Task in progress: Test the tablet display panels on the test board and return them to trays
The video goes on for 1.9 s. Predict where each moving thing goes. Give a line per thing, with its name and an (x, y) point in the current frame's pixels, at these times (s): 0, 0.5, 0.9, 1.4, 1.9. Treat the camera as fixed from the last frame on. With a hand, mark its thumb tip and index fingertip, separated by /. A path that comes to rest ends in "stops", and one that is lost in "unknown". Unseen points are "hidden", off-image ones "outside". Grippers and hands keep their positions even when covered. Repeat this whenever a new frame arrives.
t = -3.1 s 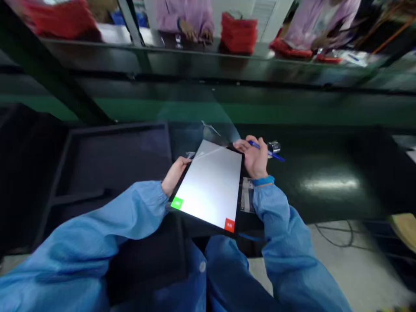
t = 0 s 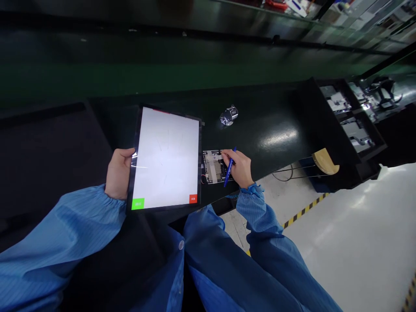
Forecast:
tablet display panel: (167, 159) (166, 159) (166, 159) (167, 160) (102, 75)
blue pen: (229, 167) (215, 174) (207, 170) (236, 131) (246, 135)
right hand: (223, 154)/(220, 153) (208, 167)/(208, 165) (203, 164)/(208, 161) (228, 122)/(229, 114) (238, 119)/(238, 112)

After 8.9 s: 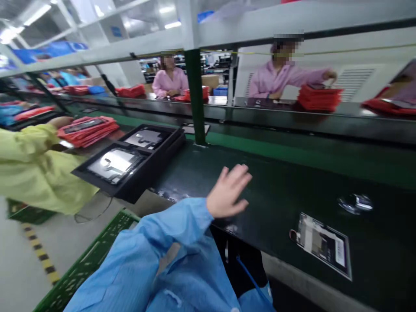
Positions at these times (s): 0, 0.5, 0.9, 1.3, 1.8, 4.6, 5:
tablet display panel: (113, 165) (113, 165) (165, 212) (202, 207) (197, 206) (222, 190) (301, 192)
black foam tray with panels: (131, 156) (136, 157) (177, 190) (210, 195) (210, 187) stops
blue pen: outside (303, 251) (222, 195) (261, 212) (355, 275) (326, 263) (334, 264)
left hand: (245, 202)/(249, 176) (154, 178)/(149, 179) (212, 230)/(209, 236) (248, 245)/(240, 245) (209, 197)/(212, 197) (252, 182)/(237, 176) (327, 249)/(303, 227)

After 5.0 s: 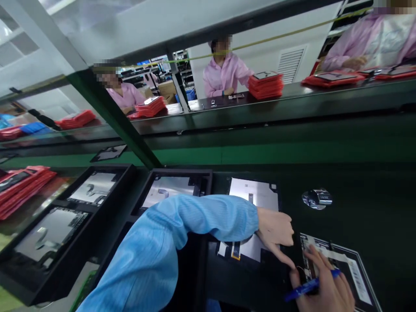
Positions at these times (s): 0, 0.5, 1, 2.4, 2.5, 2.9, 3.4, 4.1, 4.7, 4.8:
blue pen: (311, 285) (313, 288) hidden (282, 233) (266, 223) (293, 242) (331, 287) (326, 288) stops
left hand: (299, 273)/(274, 242) (285, 247)/(294, 236) (239, 234)/(244, 208) (233, 236)/(244, 211) (233, 238)/(243, 209) (264, 228)/(267, 225) (274, 252)/(275, 248) (277, 253)/(279, 252) stops

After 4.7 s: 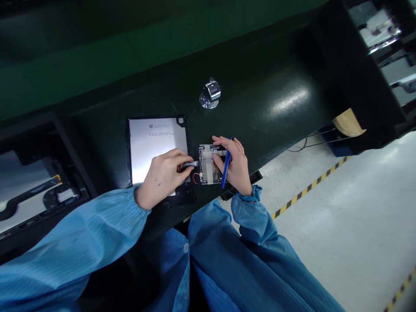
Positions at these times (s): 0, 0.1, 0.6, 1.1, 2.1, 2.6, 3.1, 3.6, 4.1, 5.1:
tablet display panel: (159, 159) (159, 159) (160, 160) (160, 163) (196, 154) (148, 177) (150, 173) (152, 171) (144, 175) (158, 173)
blue pen: (226, 166) (225, 167) (224, 165) (220, 163) (240, 170) (212, 188) (232, 171) (236, 173) (201, 201) (240, 164)
left hand: (193, 164)/(194, 163) (192, 164)/(194, 163) (191, 163)/(194, 162) (186, 163)/(189, 158) (165, 171)/(179, 156) (103, 161)/(137, 155) (100, 161)/(128, 151) (103, 163)/(130, 154) (99, 163)/(123, 150) (106, 165)/(138, 156)
right hand: (215, 154)/(214, 146) (215, 154)/(214, 146) (209, 157)/(213, 145) (198, 162)/(209, 139) (223, 162)/(219, 124) (184, 172)/(178, 151) (224, 155)/(224, 163) (231, 153)/(226, 156) (179, 191)/(202, 143) (214, 134)/(211, 125)

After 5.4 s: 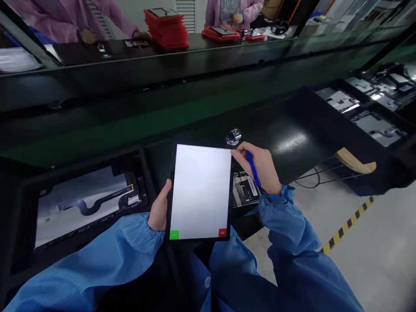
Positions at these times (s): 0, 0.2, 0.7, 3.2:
tablet display panel: (200, 192) (200, 191) (199, 187) (197, 184)
blue pen: (254, 170) (246, 172) (264, 190) (259, 150)
left hand: (172, 180)/(189, 178) (172, 179)/(188, 177) (168, 180)/(176, 174) (173, 178)/(182, 175)
right hand: (230, 151)/(237, 158) (228, 159)/(231, 165) (240, 186)/(245, 189) (244, 136)/(240, 134)

